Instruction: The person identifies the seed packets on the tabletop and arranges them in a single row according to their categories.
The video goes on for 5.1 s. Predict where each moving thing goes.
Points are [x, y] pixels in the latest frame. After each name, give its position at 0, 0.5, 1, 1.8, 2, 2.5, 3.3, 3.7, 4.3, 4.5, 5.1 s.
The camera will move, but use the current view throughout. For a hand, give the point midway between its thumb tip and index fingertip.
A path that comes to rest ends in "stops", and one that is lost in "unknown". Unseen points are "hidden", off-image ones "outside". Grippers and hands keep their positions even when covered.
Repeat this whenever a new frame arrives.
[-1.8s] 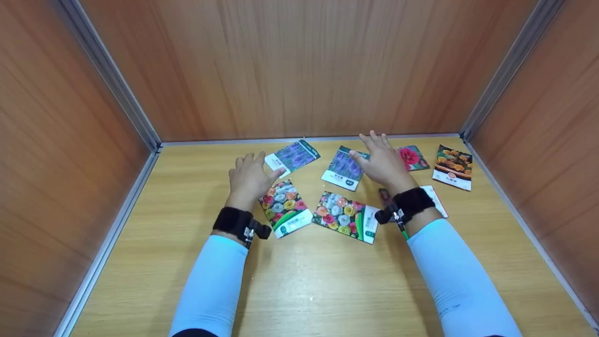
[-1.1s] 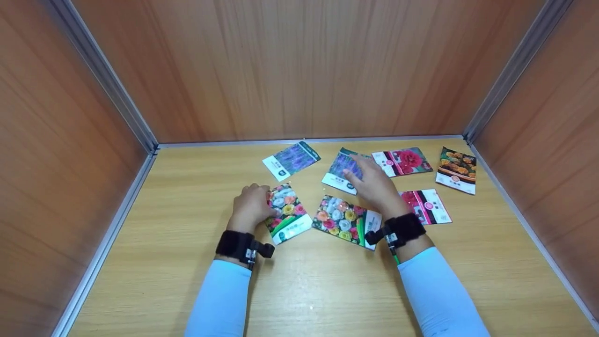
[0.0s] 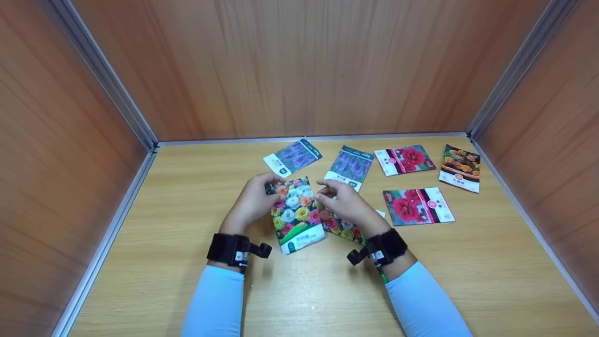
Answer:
multicolored flower seed packet: [297, 215] [298, 201] [314, 171] [317, 163] [317, 163] [315, 163] [292, 166] [260, 178] [232, 192] [233, 192] [211, 198]
left hand: [280, 190] [283, 174] [291, 173] [294, 180] [294, 180] [292, 179] [266, 173] [236, 179] [209, 200] [227, 193] [215, 211]
right hand: [312, 188] [313, 209] [328, 180] [331, 175] [332, 175] [331, 176] [332, 190] [340, 207] [343, 217] stops

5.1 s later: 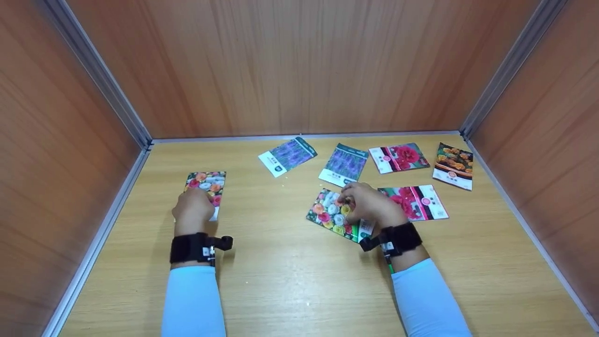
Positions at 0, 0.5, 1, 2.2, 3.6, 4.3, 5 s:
multicolored flower seed packet: [340, 215] [340, 215] [337, 214] [300, 219] [238, 192] [235, 193] [233, 194]
left hand: [207, 208] [200, 209] [199, 198] [293, 222] [244, 205] [238, 208] [238, 202]
right hand: [336, 214] [336, 213] [334, 208] [314, 214] [321, 212] stops

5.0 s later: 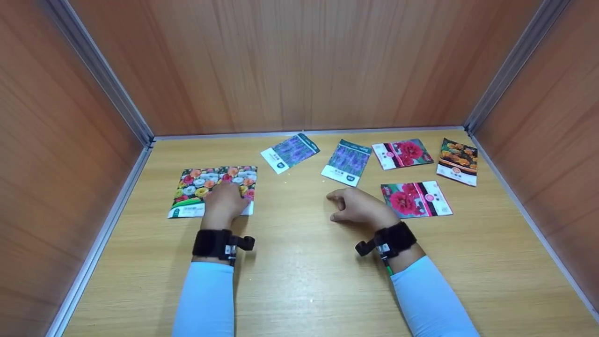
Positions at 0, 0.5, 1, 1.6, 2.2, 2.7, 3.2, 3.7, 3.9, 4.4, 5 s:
lavender seed packet: [290, 153] [290, 153] [291, 152] [293, 155] [300, 186] [301, 192] [293, 190] [281, 187] [279, 186] [276, 188] [275, 189]
left hand: [241, 199] [265, 193] [292, 178] [292, 179] [288, 193] [286, 201] [290, 205] [275, 205] [271, 204] stops
right hand: [324, 208] [323, 208] [323, 209] [324, 208] [323, 197] [316, 208] [320, 203] [346, 190] stops

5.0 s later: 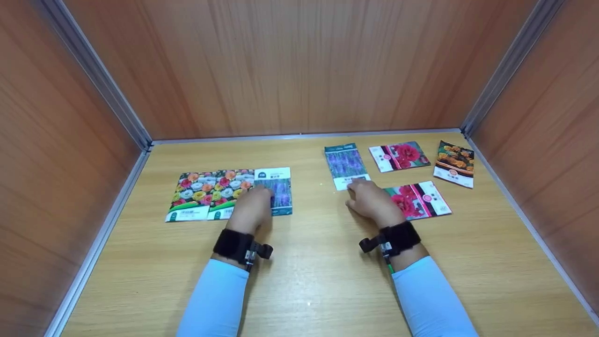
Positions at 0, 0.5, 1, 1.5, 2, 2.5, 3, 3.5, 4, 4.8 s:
lavender seed packet: [346, 167] [339, 175] [335, 189] [333, 194] [335, 192] [324, 188] [322, 187] [310, 188] stops
right hand: [343, 193] [340, 195] [349, 203] [334, 199] [332, 201] [324, 200] [321, 200] [309, 200] stops

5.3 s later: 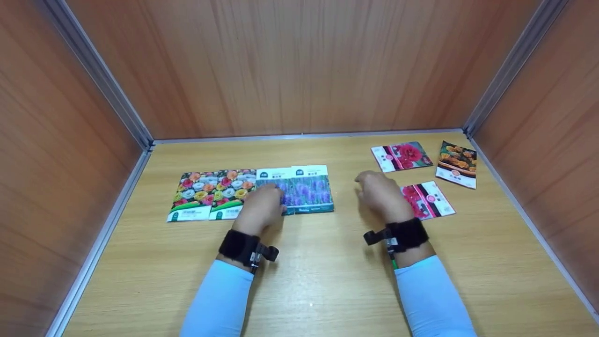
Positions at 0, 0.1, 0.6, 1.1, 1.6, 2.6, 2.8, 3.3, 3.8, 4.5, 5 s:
red flower seed packet: [418, 202] [418, 202] [418, 202] [407, 200] [383, 196] [360, 182] [354, 183] [348, 184] stops
left hand: [281, 205] [284, 204] [293, 205] [294, 204] [295, 206] stops
right hand: [353, 189] [365, 191] [393, 196] [387, 196] [379, 197] [362, 193] [357, 193] [348, 195] [346, 196] [369, 178] [374, 178]

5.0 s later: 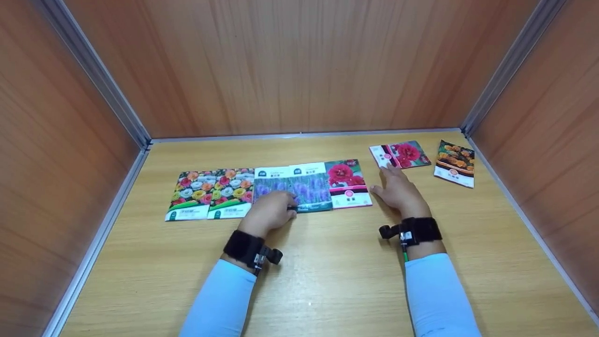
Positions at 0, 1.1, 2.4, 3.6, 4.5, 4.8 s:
red flower seed packet: [400, 156] [392, 173] [381, 180] stops
right hand: [372, 177] [392, 187] [380, 192] [379, 190] [424, 171] [422, 174]

